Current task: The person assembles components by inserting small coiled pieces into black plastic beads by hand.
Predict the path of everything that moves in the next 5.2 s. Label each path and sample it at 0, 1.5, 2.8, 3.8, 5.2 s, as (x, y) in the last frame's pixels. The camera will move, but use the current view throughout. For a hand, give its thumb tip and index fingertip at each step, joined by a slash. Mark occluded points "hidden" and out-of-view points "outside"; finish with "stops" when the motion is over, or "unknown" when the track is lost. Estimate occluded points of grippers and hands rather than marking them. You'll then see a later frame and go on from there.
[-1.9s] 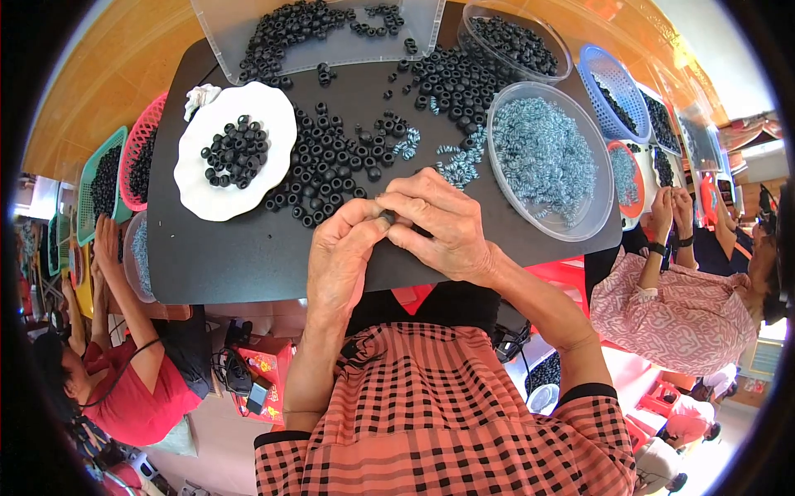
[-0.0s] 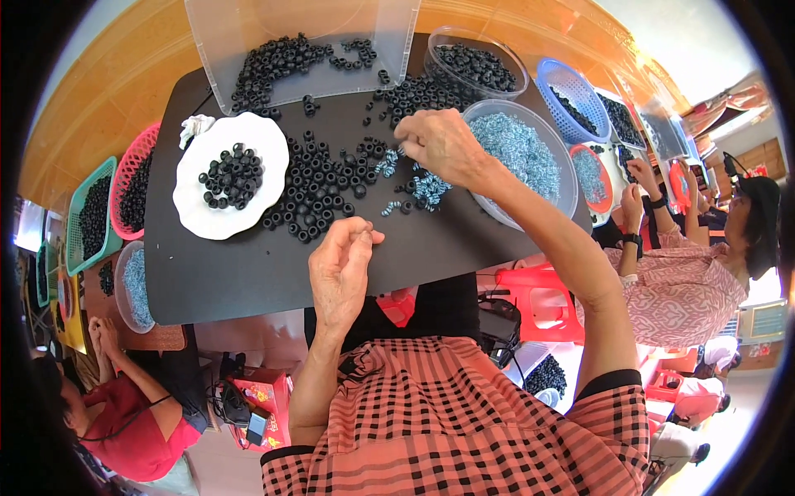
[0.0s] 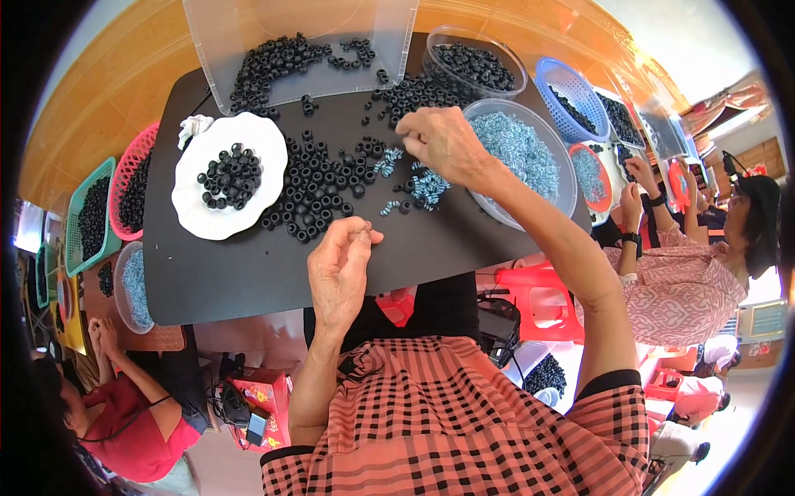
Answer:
small blue metal coil spring: hidden hidden (371, 203) hidden (380, 221)
left hand: (367, 233)/(371, 229) (364, 229)/(370, 225) (363, 213)/(361, 197) (348, 220)/(349, 208) (374, 229)/(374, 210)
right hand: (414, 137)/(411, 135) (403, 183)/(402, 172) (379, 201)/(371, 197) (393, 222)/(386, 208) (390, 219)/(386, 212)

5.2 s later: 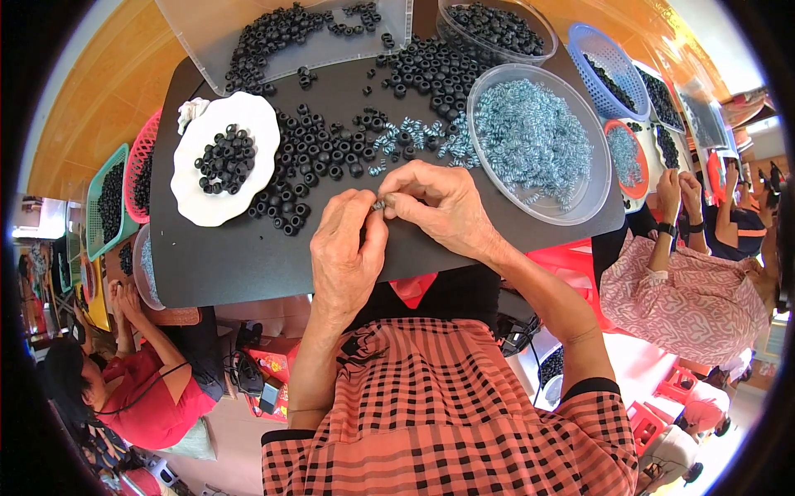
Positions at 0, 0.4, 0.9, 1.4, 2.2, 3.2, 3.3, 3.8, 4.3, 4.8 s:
left hand: (373, 213)/(371, 193) (373, 217)/(373, 201) (370, 211)/(377, 210) (373, 206)/(378, 206) (375, 207)/(380, 206) (372, 213)/(370, 199) (372, 211)/(373, 201) (372, 209)/(376, 200) stops

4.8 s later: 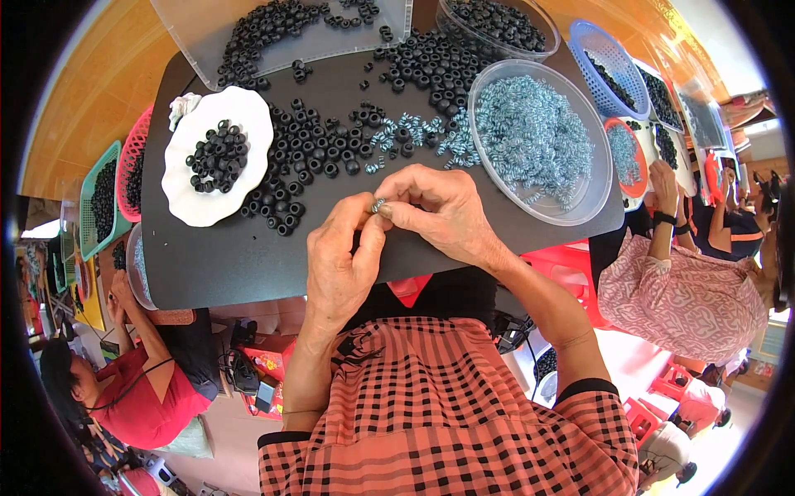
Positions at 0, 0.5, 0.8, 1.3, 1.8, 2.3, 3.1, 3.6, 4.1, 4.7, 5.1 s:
small blue metal coil spring: (378, 206) (376, 204) (383, 218) (404, 240) (404, 240) (385, 232) (400, 226) (379, 210) stops
left hand: (375, 213)/(377, 204) (373, 218)/(374, 207) (372, 220)/(372, 219) (359, 223)/(358, 211) (378, 244)/(379, 221) (379, 240)/(385, 204) (387, 239)/(389, 206) (366, 217)/(366, 207) stops
right hand: (387, 208)/(381, 200) (386, 207)/(378, 199) (393, 208)/(383, 203) (394, 189)/(384, 180) (395, 192)/(384, 185) (403, 184)/(391, 178) (405, 188)/(395, 177) (392, 206)/(382, 193) (391, 209)/(383, 197) (390, 210)/(385, 200) (387, 212)/(387, 203)

